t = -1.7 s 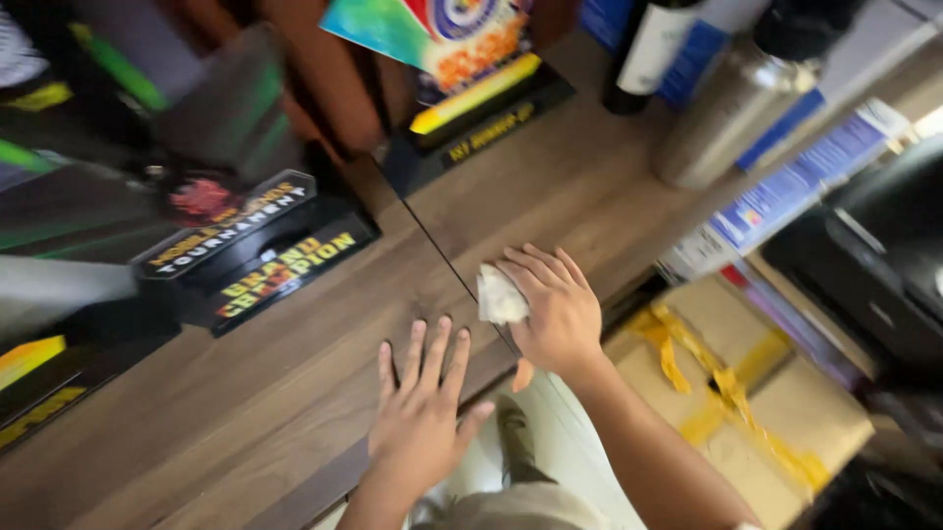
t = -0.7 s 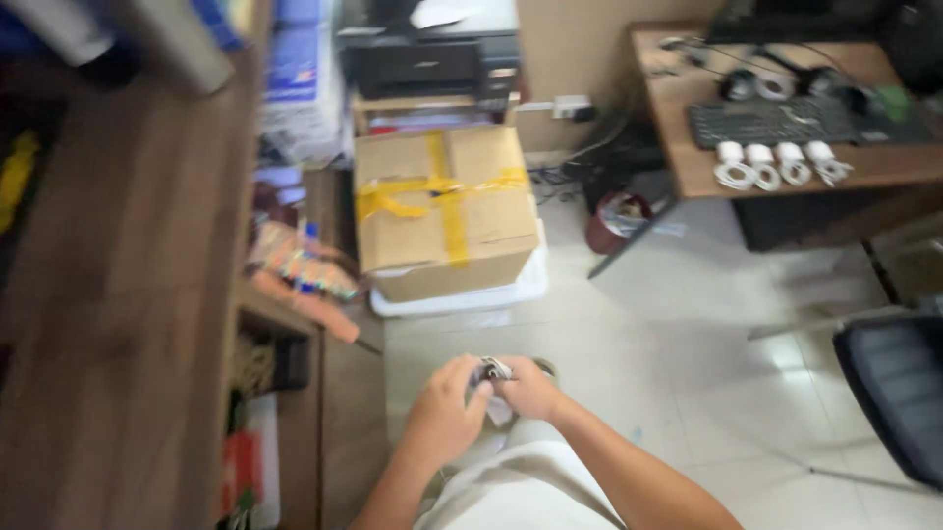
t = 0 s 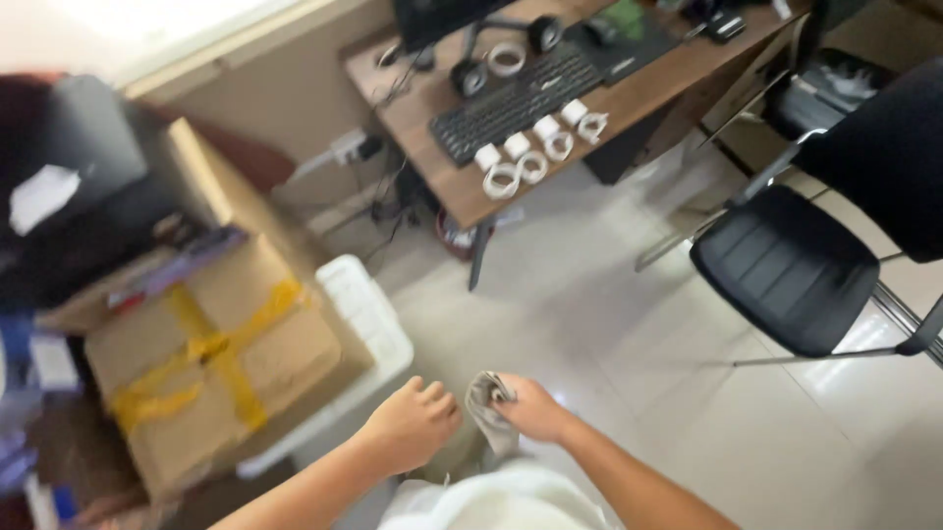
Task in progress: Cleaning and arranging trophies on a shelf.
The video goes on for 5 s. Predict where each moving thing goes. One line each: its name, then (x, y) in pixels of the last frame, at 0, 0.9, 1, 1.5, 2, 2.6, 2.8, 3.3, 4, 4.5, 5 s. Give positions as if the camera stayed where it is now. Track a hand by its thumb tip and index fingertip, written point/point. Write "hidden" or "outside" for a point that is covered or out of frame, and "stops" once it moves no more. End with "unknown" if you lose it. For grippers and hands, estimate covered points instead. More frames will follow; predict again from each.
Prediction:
beige cleaning cloth: (491, 408) (575, 266) (590, 273) (723, 156) (708, 123) (742, 89) (762, 86) (767, 64) (685, 15) (722, 23) (717, 9)
spray can with green cap: hidden hidden outside outside outside outside outside (678, 89) (604, 117) (661, 117) (654, 118)
left hand: (437, 439)/(449, 412) (556, 169)/(555, 165) (587, 164)/(587, 160) (704, 140)/(686, 152) (700, 124)/(692, 127) (729, 78)/(717, 64) (745, 9)/outside (723, 13)/outside (669, 1)/outside outside outside
right hand: (490, 411)/(480, 402) (590, 265)/(591, 261) (601, 273)/(599, 266) (751, 152)/(720, 154) (719, 134)/(707, 139) (736, 99)/(720, 98) (761, 82)/(746, 76) (768, 67)/(757, 61) (686, 31)/(695, 32) (693, 65)/(695, 11) (740, 31)/(676, 52)

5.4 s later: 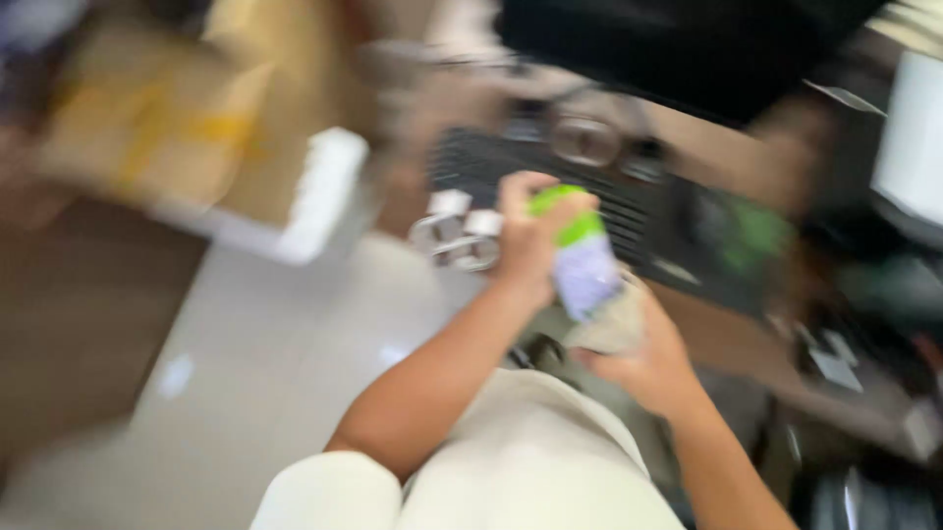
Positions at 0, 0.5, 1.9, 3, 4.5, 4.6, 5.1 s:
beige cleaning cloth: (611, 327) (416, 367) outside outside outside outside outside
spray can with green cap: (582, 265) (291, 403) outside outside outside outside outside
left hand: (578, 203)/(550, 181) (316, 368)/(333, 318) outside outside outside outside outside
right hand: (578, 358)/(593, 276) (418, 413)/(364, 379) outside outside outside outside outside

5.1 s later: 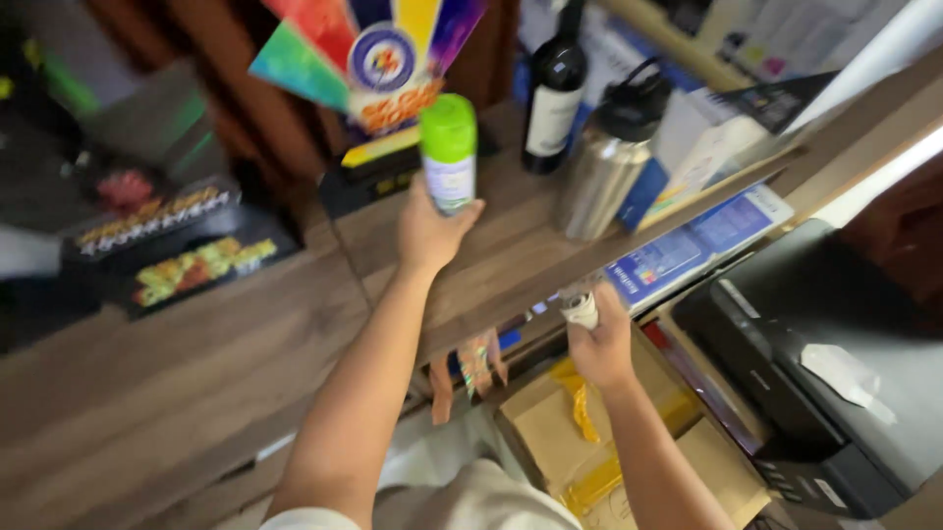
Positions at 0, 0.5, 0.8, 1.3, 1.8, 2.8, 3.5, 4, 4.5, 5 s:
beige cleaning cloth: (581, 308) (362, 376) (140, 459) outside (107, 441) outside outside outside outside outside
spray can with green cap: (449, 162) (163, 358) outside outside (21, 424) outside stops
left hand: (481, 203)/(433, 172) (253, 381)/(197, 346) outside outside outside outside outside outside outside outside
right hand: (581, 323)/(570, 300) (337, 382)/(340, 364) (118, 482)/(117, 463) outside (53, 481)/(92, 426) outside outside outside outside outside

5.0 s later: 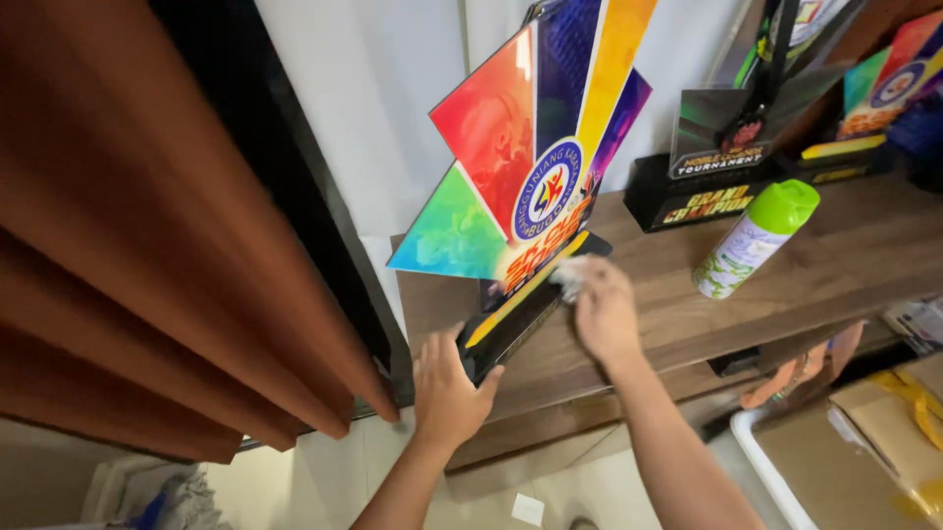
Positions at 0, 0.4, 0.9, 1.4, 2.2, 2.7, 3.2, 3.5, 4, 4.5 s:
beige cleaning cloth: (570, 277) (559, 289) (587, 256) (597, 257) (586, 264) (590, 306) (594, 296) stops
colorful fan-shaped SK Cup champion trophy: (544, 191) (545, 194) (557, 177) (568, 175) (561, 175) stops
left hand: (499, 368)/(462, 321) (498, 371)/(461, 323) (511, 352)/(471, 311) (520, 348)/(479, 307) (513, 351)/(480, 303) (508, 352)/(479, 309) stops
right hand: (582, 290)/(573, 272) (576, 293)/(566, 276) (599, 261)/(588, 246) (617, 259)/(602, 242) (609, 257)/(597, 244) (591, 271)/(591, 248) (587, 267)/(585, 254) stops

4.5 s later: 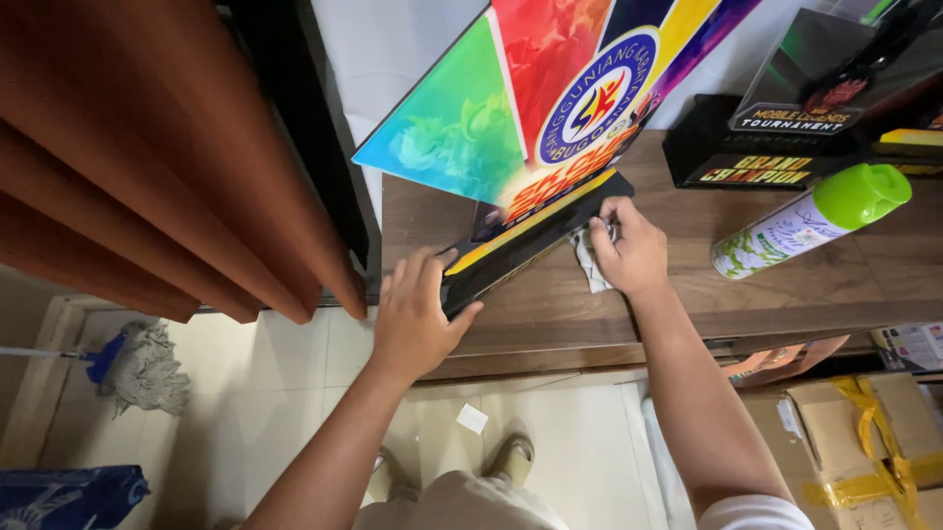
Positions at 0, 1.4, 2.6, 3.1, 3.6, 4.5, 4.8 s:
beige cleaning cloth: (594, 256) (543, 244) (599, 226) (560, 241) (766, 46) outside (580, 104)
colorful fan-shaped SK Cup champion trophy: (589, 109) (593, 108) (602, 101) (591, 113) (616, 137) (675, 121) (657, 121)
left hand: (476, 307)/(450, 255) (482, 314)/(442, 254) (508, 310)/(477, 251) (504, 315)/(476, 271) (499, 293)/(494, 206) (553, 187)/(567, 153) (538, 202)/(531, 172)
right hand: (595, 221)/(605, 210) (554, 259)/(567, 236) (594, 240)/(606, 214) (569, 225)/(590, 210) (789, 14)/(826, 16) outside (577, 102)/outside

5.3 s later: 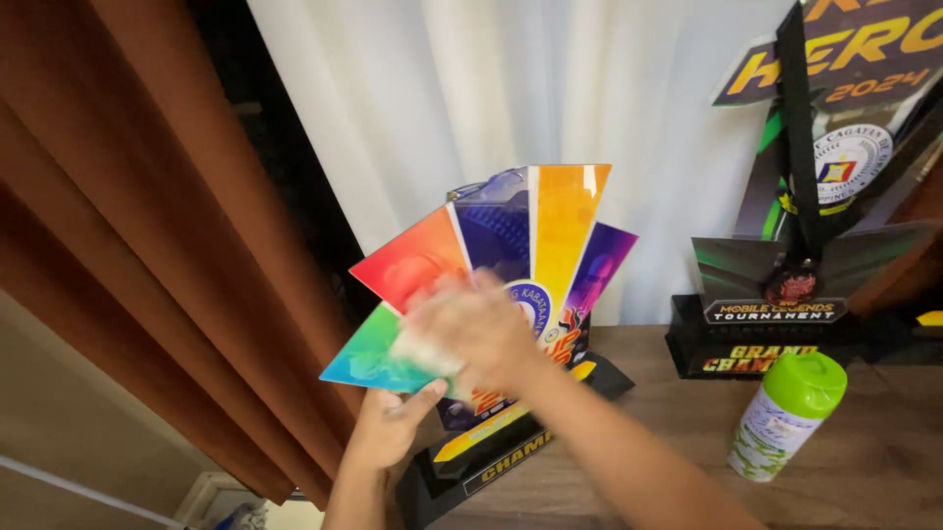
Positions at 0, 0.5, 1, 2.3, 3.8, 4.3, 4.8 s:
beige cleaning cloth: (427, 350) (579, 318) (493, 445) (447, 497) outside (556, 504) (628, 477)
colorful fan-shaped SK Cup champion trophy: (508, 318) (508, 323) (515, 328) (537, 296) (573, 375) (619, 361) (632, 296)
left hand: (440, 384)/(429, 343) (443, 390)/(444, 364) (452, 404)/(462, 386) (497, 374)/(489, 380) (561, 472)/(546, 440) (550, 312)/(561, 298) (523, 340)/(513, 335)
right hand: (432, 338)/(409, 319) (578, 319)/(607, 281) (499, 471)/(506, 424) (458, 506)/(449, 469) (555, 528)/(567, 489) (541, 494)/(559, 469) (618, 492)/(619, 453)

